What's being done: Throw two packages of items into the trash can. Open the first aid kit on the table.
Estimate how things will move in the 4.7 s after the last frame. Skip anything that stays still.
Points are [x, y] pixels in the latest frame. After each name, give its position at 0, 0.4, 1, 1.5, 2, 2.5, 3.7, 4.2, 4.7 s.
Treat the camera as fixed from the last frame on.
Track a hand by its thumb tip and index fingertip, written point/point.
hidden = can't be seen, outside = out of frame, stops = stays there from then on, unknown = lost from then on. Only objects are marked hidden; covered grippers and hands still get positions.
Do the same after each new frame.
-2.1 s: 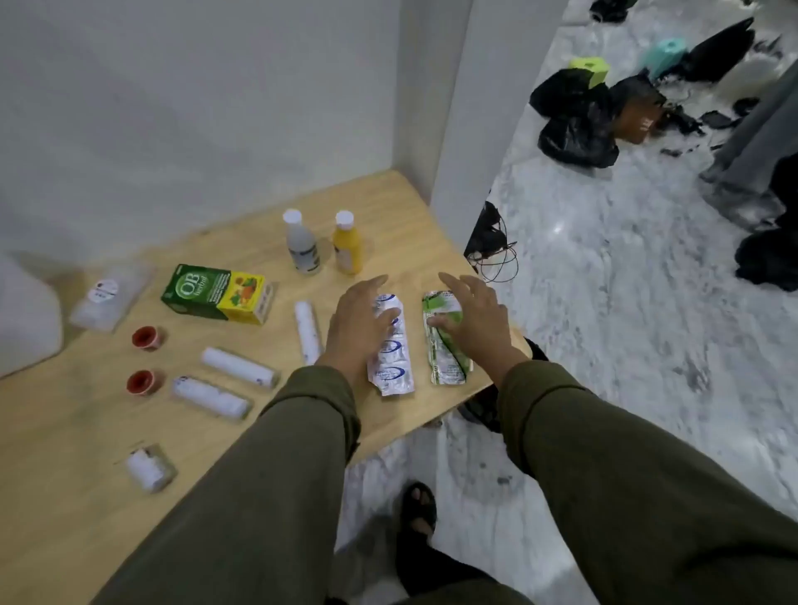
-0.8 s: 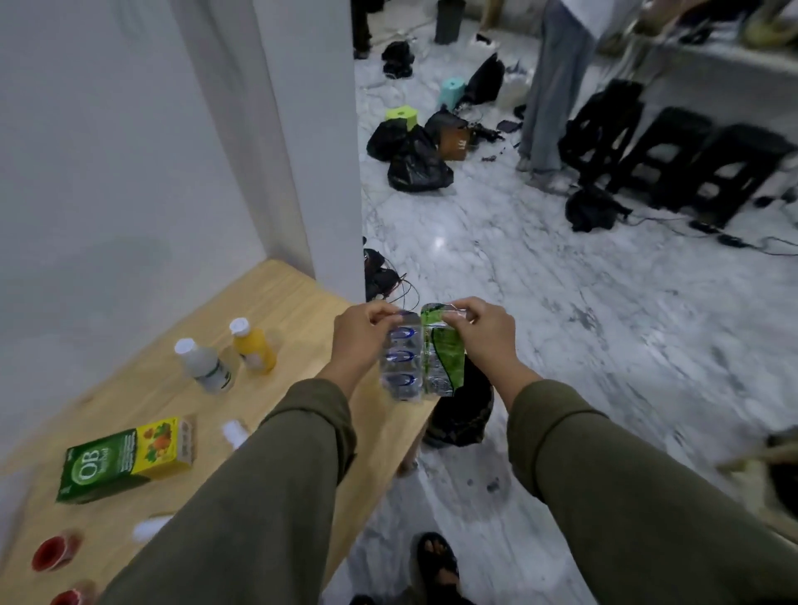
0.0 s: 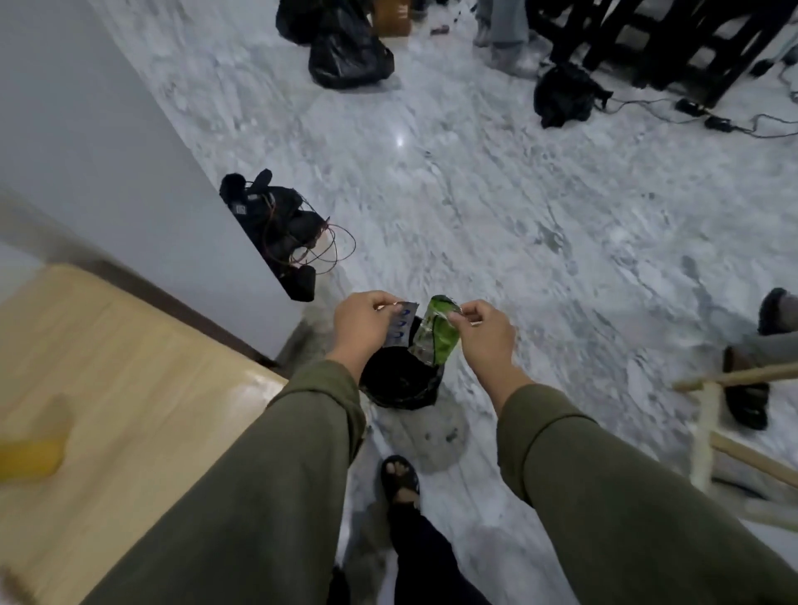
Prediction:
silver and blue blister pack: [400, 326] [389, 372] [389, 372] [389, 372] hidden hidden hidden hidden hidden
green and silver blister pack: [436, 331] [409, 360] [409, 360] [409, 360] [409, 360] hidden hidden hidden hidden
left hand: [398, 304]/[400, 306] [397, 318]/[382, 295] [366, 308]/[337, 258] [242, 384]/[159, 262] outside unknown
right hand: [450, 313]/[457, 317] [423, 312]/[432, 311] [411, 297]/[432, 276] [315, 375]/[357, 297] outside unknown

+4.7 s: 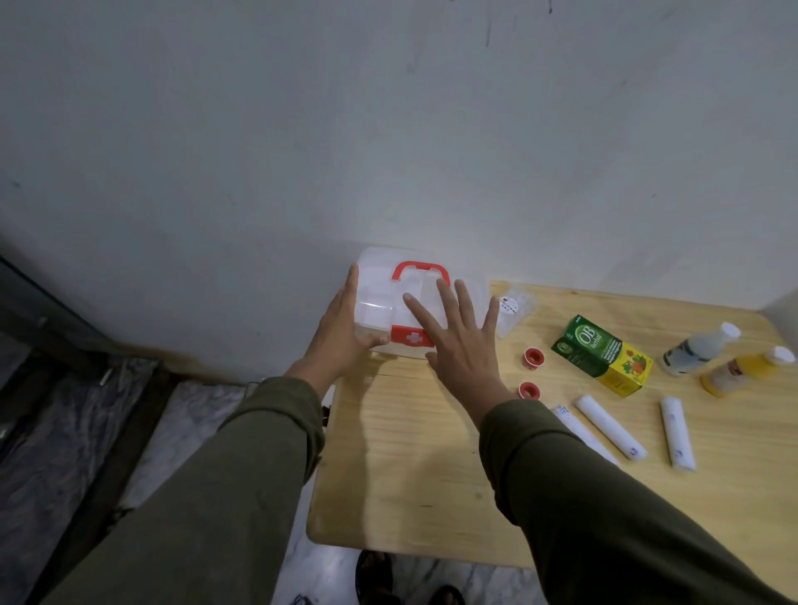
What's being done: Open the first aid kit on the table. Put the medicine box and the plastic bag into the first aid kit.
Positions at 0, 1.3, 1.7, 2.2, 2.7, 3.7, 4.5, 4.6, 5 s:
first aid kit with clear lid and red latch: [415, 299] [415, 297] [424, 280] [420, 279] [421, 280] [423, 272] stops
left hand: [393, 338]/[355, 264] [389, 321]/[341, 264] [390, 307]/[351, 263] [395, 316]/[352, 271] [395, 317]/[351, 273] [437, 315]/[404, 260] [512, 352]/[498, 298] stops
right hand: [435, 359]/[416, 294] [450, 281]/[422, 244] [456, 220]/[430, 181] [431, 216]/[427, 168] [425, 224]/[434, 159] [481, 273]/[492, 216] [599, 374]/[617, 323] stops

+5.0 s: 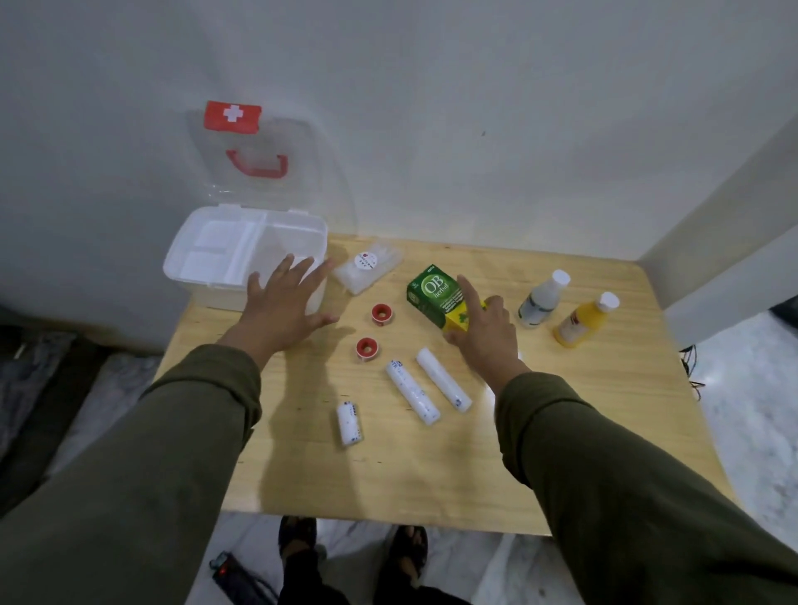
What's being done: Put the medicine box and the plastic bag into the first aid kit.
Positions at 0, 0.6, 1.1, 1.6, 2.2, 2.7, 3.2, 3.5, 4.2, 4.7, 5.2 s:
green and yellow medicine box: [446, 302] [381, 214] [277, 234] [267, 240] [267, 245] [271, 256] stops
left hand: [338, 310]/[329, 250] [290, 273]/[269, 202] [235, 288]/[218, 219] [235, 287]/[220, 229] [237, 289]/[223, 230] [237, 291]/[223, 232] [237, 289]/[223, 232] [237, 290]/[223, 232] [264, 269]/[240, 223] stops
right hand: [448, 328]/[464, 273] [362, 218]/[411, 136] [277, 242]/[308, 168] [274, 258]/[286, 189] [273, 267]/[274, 199] [276, 254]/[279, 205] [267, 232]/[285, 206] [265, 234]/[284, 203] [366, 262]/[364, 216] [380, 290]/[363, 243] [369, 273]/[373, 223]

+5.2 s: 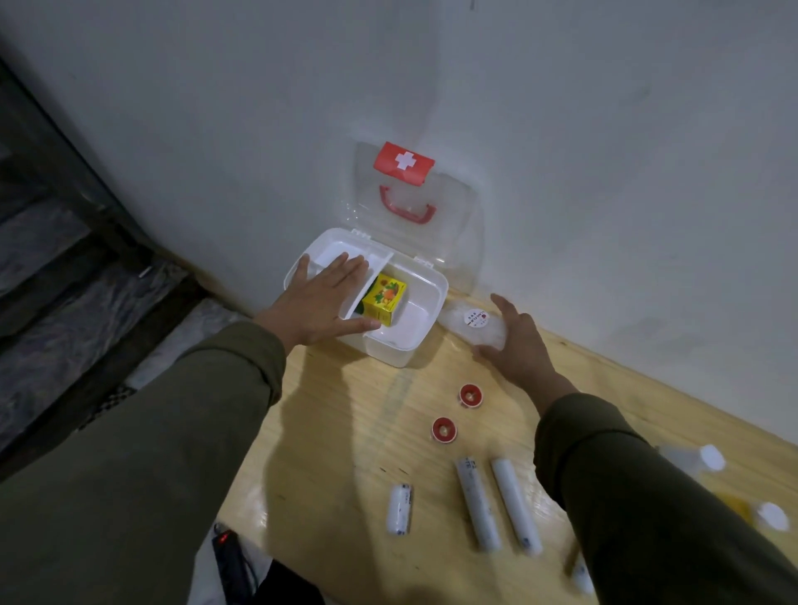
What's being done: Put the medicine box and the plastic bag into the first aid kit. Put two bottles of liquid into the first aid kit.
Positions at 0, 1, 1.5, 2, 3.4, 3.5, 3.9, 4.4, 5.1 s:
clear plastic bag with round label: [474, 324] [365, 301] [352, 305] [339, 308] hidden hidden hidden hidden hidden
clear bottle with white cap: [688, 460] [688, 460] [688, 460] [688, 460] [688, 460] [688, 460] [688, 460] [680, 467] [640, 416]
yellow bottle with white cap: [748, 511] [748, 511] [748, 511] [748, 511] [748, 511] [748, 511] [748, 511] [729, 513] [697, 469]
left hand: [377, 320]/[366, 259] [355, 324]/[363, 257] [358, 325]/[362, 257] [357, 324]/[362, 258] [557, 413]/[598, 349] [598, 439]/[645, 383] [680, 486]/[729, 452] [702, 468]/[720, 450] [675, 405]/[681, 396]
right hand: [473, 348]/[495, 295] [383, 295]/[431, 249] [358, 320]/[390, 274] [352, 299]/[371, 279] [618, 439]/[674, 407] [663, 484]/[718, 455] [751, 558]/[792, 526] [747, 518]/[761, 501] [721, 458]/[731, 447]

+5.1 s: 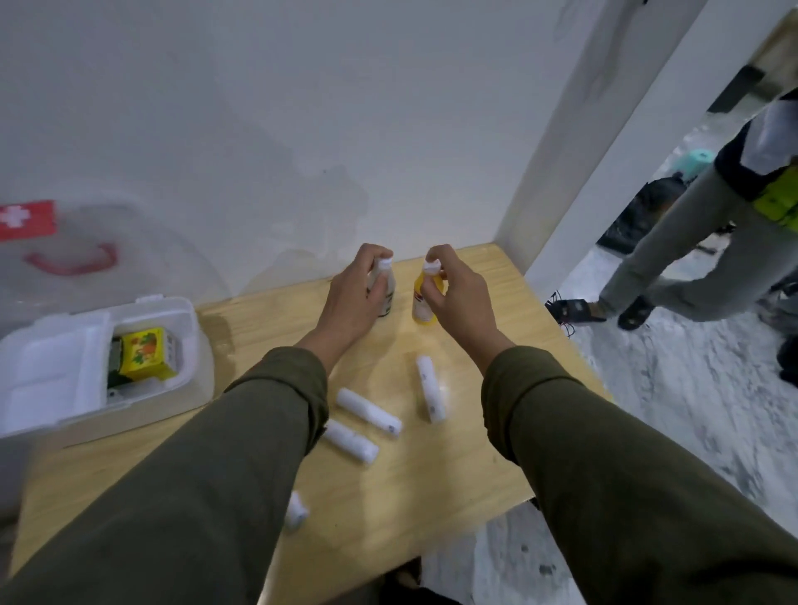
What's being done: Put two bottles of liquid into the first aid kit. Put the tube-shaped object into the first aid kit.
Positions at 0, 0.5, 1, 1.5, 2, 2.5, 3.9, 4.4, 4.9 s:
clear bottle with white cap: [382, 288] [161, 294] [122, 312] [143, 311] [156, 327] [161, 324] [158, 309] stops
yellow bottle with white cap: [426, 293] [219, 310] [145, 320] [153, 334] [167, 350] [166, 351] [172, 344] stops
left hand: [386, 265]/[389, 257] [143, 264]/[154, 251] [104, 287]/[113, 270] [134, 287]/[137, 273] [145, 311]/[151, 301] [143, 317]/[153, 291] [336, 333]/[322, 307] [375, 395]/[340, 380] [383, 392]/[359, 375]
right hand: [428, 276]/[428, 266] [211, 276]/[218, 265] [133, 291]/[143, 277] [136, 317]/[146, 287] [154, 342]/[160, 307] [156, 348]/[162, 313] [383, 336]/[382, 294] [415, 371]/[414, 341] [422, 375]/[424, 357]

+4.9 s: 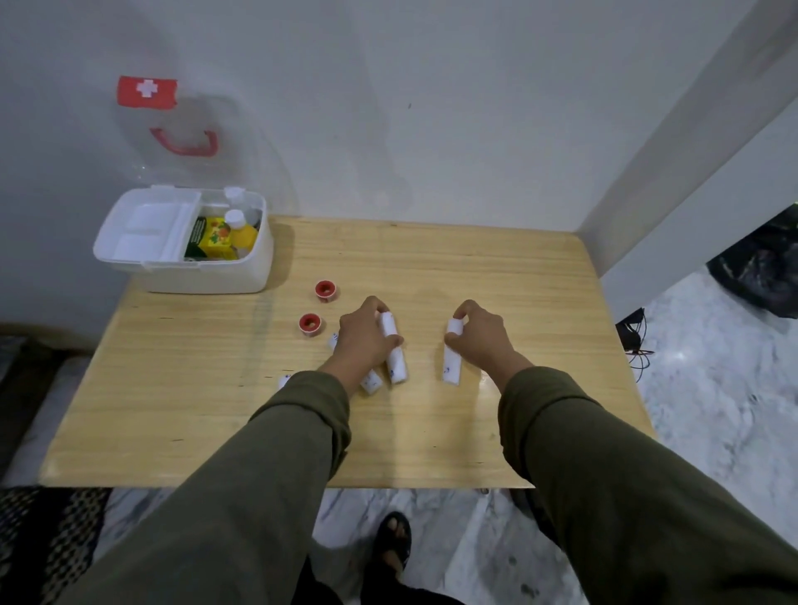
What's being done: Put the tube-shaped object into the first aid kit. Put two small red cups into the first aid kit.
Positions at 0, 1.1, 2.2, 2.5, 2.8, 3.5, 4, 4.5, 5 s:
white tube-shaped roll: [393, 347] [182, 222] [211, 249] [210, 248] [208, 247] stops
white tube-shaped roll: [453, 351] [207, 219] [231, 253] stops
small red cup: [311, 324] [311, 324] [311, 324] [311, 324] [311, 324] [311, 324] [311, 318] [295, 293] [174, 201]
small red cup: [325, 291] [325, 291] [325, 291] [325, 291] [325, 291] [325, 291] [328, 291] [331, 260] [227, 170]
left hand: [404, 335]/[388, 314] [175, 210]/[171, 197] [208, 248]/[211, 228] [220, 238]/[221, 211] [232, 233]/[226, 205] [311, 320]/[293, 286] [321, 321]/[313, 304] [309, 303]/[294, 278] [194, 214]/[172, 192]
right hand: [448, 334]/[456, 320] [212, 212]/[214, 193] [236, 250]/[240, 239] [263, 250]/[263, 223] [291, 256]/[288, 226] [328, 299]/[316, 273] [330, 300]/[322, 284] [330, 277]/[330, 251] [214, 186]/[226, 160]

